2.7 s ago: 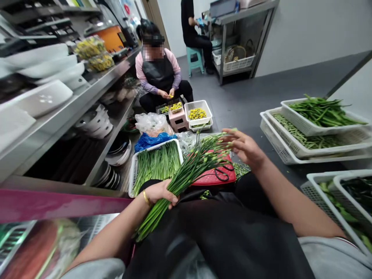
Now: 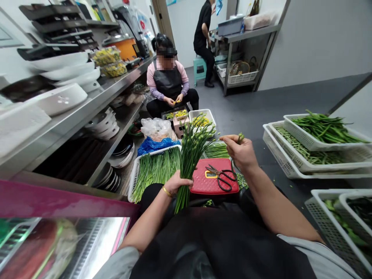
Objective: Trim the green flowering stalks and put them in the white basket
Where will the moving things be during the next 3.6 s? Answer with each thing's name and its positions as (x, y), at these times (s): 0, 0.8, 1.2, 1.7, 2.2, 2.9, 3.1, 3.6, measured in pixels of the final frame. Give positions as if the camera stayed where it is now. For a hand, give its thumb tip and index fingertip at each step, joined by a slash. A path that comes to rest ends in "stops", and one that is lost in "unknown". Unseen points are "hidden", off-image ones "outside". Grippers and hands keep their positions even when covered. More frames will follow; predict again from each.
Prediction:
bunch of green flowering stalks: (188, 163) (189, 165) (185, 165) (190, 167) (178, 163) (186, 164) (186, 165) (183, 169)
smaller bunch of green flowering stalks: (235, 153) (265, 123) (245, 137) (258, 119) (298, 129) (220, 141) (215, 134) (268, 126)
left hand: (194, 183)/(198, 169) (191, 186)/(196, 177) (183, 188)/(196, 177) (183, 193)/(197, 181) (181, 178)/(190, 167) (192, 186)/(198, 171) (190, 186)/(197, 171) (182, 191)/(195, 181)
right hand: (221, 136)/(219, 138) (301, 78)/(300, 97) (238, 117)/(239, 113) (287, 77)/(279, 85) (298, 100)/(291, 106) (200, 128)/(203, 127) (208, 115)/(214, 117) (273, 88)/(274, 98)

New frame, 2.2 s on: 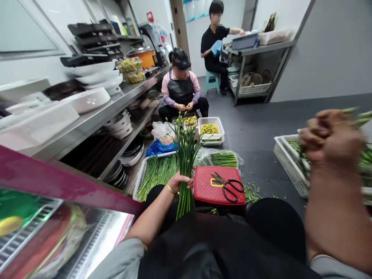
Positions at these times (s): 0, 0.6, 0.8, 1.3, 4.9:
bunch of green flowering stalks: (186, 167) (194, 168) (194, 170) stops
smaller bunch of green flowering stalks: (311, 143) (230, 149) (226, 141) (280, 138) (246, 162)
left hand: (189, 181)/(198, 171) (198, 190)/(205, 177) (196, 190)/(204, 177) (188, 194)/(201, 186) (200, 182)/(200, 175)
right hand: (310, 116)/(304, 121) (212, 134)/(214, 134) (220, 123)/(225, 125) (285, 103)/(286, 112) (234, 124)/(238, 124)

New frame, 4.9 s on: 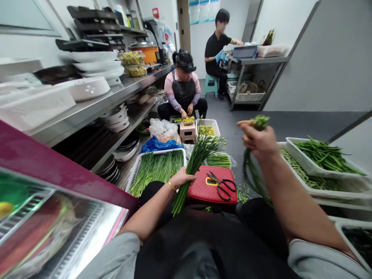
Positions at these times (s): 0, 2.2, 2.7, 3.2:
bunch of green flowering stalks: (192, 168) (191, 166) (189, 169) (179, 160)
smaller bunch of green flowering stalks: (248, 159) hidden (250, 134) (300, 151)
left hand: (200, 178)/(199, 172) (198, 177)/(195, 172) (195, 180)/(193, 175) (185, 169)/(188, 165)

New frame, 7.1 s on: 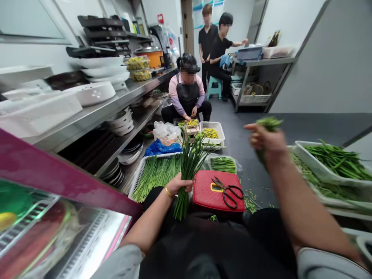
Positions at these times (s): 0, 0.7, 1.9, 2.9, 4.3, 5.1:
bunch of green flowering stalks: (188, 173) (186, 177) (182, 166) (190, 175) (181, 164) (197, 166)
smaller bunch of green flowering stalks: (261, 147) (305, 127) (284, 145) (278, 136) hidden (206, 168)
left hand: (192, 183)/(194, 181) (188, 193)/(189, 194) (190, 171)/(189, 170) (197, 182)/(193, 183) (187, 166)/(186, 167) (200, 177)/(202, 175)
right hand: (261, 124)/(260, 129) (371, 78)/(361, 96) (267, 127)/(264, 126) (259, 110)/(262, 113) unknown

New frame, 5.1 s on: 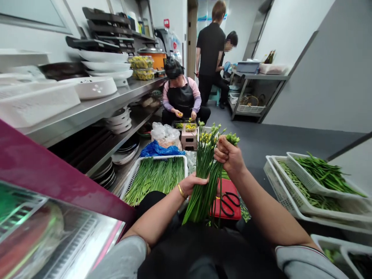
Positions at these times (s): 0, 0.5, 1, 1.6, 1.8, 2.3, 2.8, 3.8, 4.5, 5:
left hand: (206, 184)/(206, 181) (204, 178)/(210, 179) (209, 189)/(212, 186) (212, 181)/(209, 180) (212, 180)/(209, 179) (214, 181)/(209, 177) (213, 186)/(211, 185) (213, 190)/(209, 190) (213, 192)/(211, 191) (215, 189)/(211, 184)
right hand: (222, 138)/(224, 144) (225, 132)/(227, 137) (222, 136)/(221, 136) (220, 151)/(219, 151) (214, 160)/(212, 158) (212, 164)/(213, 163) (224, 150)/(224, 151) (230, 145)/(229, 144) (228, 145)/(230, 148) (218, 155)/(219, 152)

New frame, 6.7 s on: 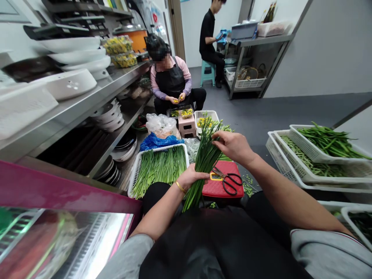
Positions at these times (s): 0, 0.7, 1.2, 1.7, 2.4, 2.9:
bunch of green flowering stalks: (203, 163) (205, 164) (204, 165) (204, 164) (205, 163) (196, 149)
left hand: (213, 177)/(208, 173) (212, 178)/(210, 175) (213, 179)/(210, 176) (212, 180)/(209, 177) (212, 178)/(212, 173) (182, 149)/(197, 138)
right hand: (213, 142)/(212, 139) (226, 128)/(226, 125) (212, 143)/(211, 144) (226, 132)/(224, 129) (232, 124)/(231, 119) unknown

